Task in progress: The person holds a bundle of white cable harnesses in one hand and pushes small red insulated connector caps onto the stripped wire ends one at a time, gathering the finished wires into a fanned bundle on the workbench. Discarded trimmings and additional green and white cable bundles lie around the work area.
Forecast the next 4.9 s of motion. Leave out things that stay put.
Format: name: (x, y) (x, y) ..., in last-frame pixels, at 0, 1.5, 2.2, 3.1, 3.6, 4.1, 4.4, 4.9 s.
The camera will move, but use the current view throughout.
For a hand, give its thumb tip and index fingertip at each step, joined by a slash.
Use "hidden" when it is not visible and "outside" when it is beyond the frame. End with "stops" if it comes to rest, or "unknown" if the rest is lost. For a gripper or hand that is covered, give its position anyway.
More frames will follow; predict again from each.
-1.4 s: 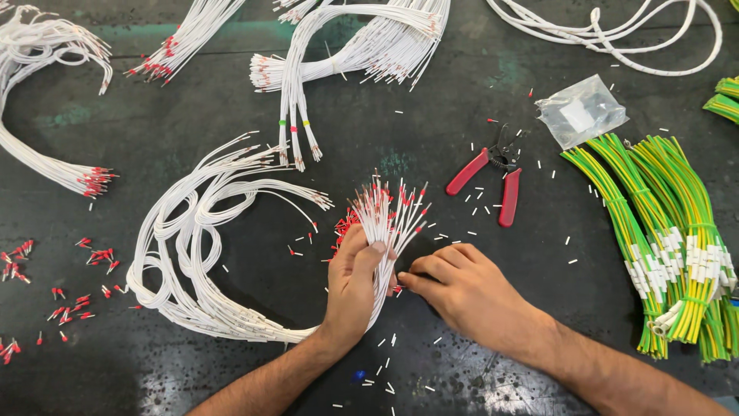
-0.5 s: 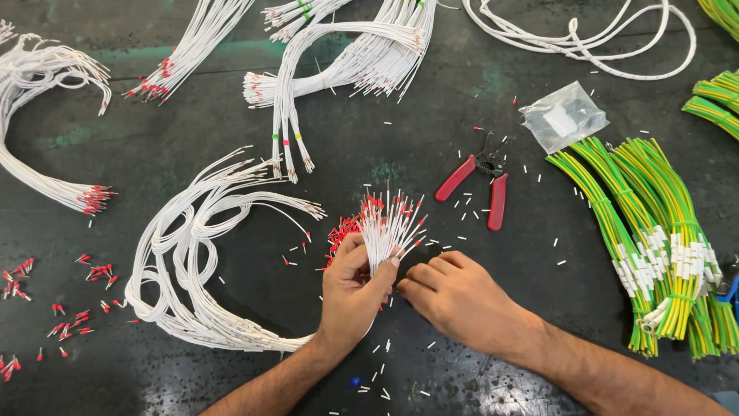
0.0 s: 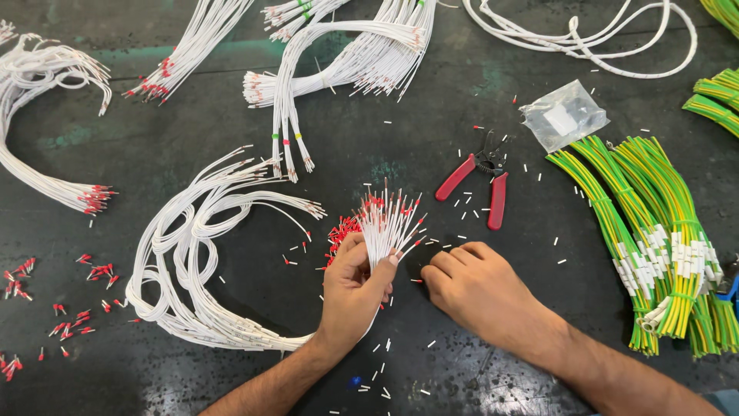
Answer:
left hand: (392, 260)/(397, 255) (401, 261)/(402, 258) (403, 264)/(404, 258) stops
right hand: (432, 292)/(429, 278) (447, 243)/(442, 225) stops

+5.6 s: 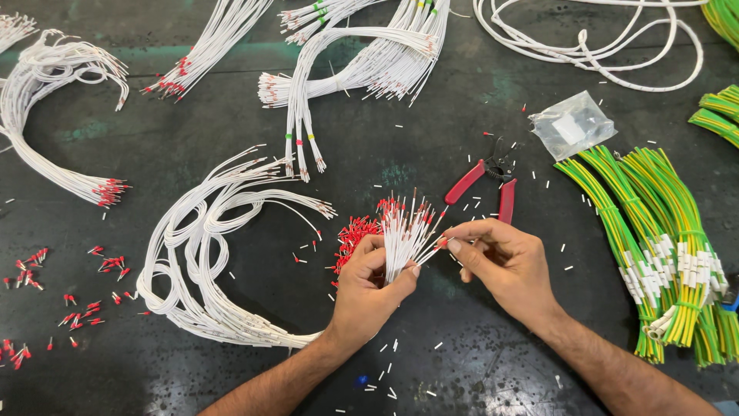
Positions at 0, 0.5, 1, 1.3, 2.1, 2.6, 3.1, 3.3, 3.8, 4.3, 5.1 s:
white cable harness bundle: (218, 317) (218, 316) (218, 317) (218, 316) (221, 310) (226, 306) (223, 308) (225, 305) (222, 301) (220, 303) (216, 310)
pile of red connector caps: (354, 233) (354, 233) (354, 233) (354, 233) (354, 233) (354, 233) (354, 233) (354, 233) (382, 250) (406, 264) (437, 249)
left hand: (415, 273)/(414, 263) (412, 268)/(415, 262) (400, 259)/(397, 250) (392, 271)/(395, 254) (410, 292)/(423, 242) (418, 283)/(432, 289) (368, 227)/(407, 244) (373, 231)/(398, 239) (373, 235)/(391, 244) (390, 233)/(400, 237) (384, 258)/(391, 253)
right hand: (456, 248)/(450, 235) (448, 251)/(441, 246) (426, 274)/(429, 264) (417, 282)/(404, 266) (422, 274)/(415, 288) (435, 257)/(425, 260) (401, 271)/(396, 226) (389, 273)/(382, 219) (358, 268)/(337, 223) (411, 266)/(406, 244) (438, 257)/(435, 242)

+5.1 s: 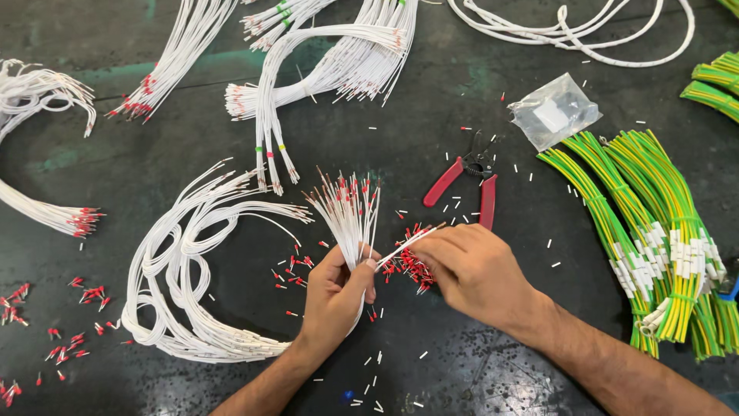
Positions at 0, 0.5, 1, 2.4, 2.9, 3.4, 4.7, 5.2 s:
red connector cap: hidden hidden (456, 224) (444, 239) (395, 203) hidden hidden hidden
red connector cap: hidden hidden hidden hidden hidden hidden (410, 252) (425, 239)
left hand: (369, 264)/(376, 258) (379, 262)/(381, 258) (382, 261)/(380, 262) (381, 257)/(379, 259) (360, 247)/(364, 242) (368, 259)/(368, 249) (377, 263)/(401, 259) (383, 262)/(394, 265)
right hand: (422, 261)/(416, 246) (438, 243)/(434, 231) (470, 228)/(465, 215) (454, 246)/(447, 233) (422, 267)/(422, 244) (430, 255)/(417, 238) (426, 265)/(420, 248) (436, 249)/(428, 234)

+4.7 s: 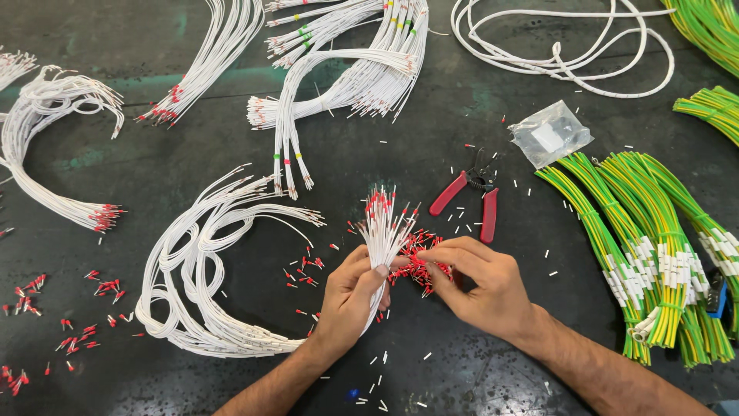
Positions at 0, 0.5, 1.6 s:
red connector cap: (416, 258) (431, 246) (459, 227)
left hand: (384, 268)/(406, 265) (389, 268)/(399, 271) (402, 275)/(407, 271)
right hand: (431, 271)/(425, 254) (440, 256)/(433, 241) (473, 228)/(464, 214)

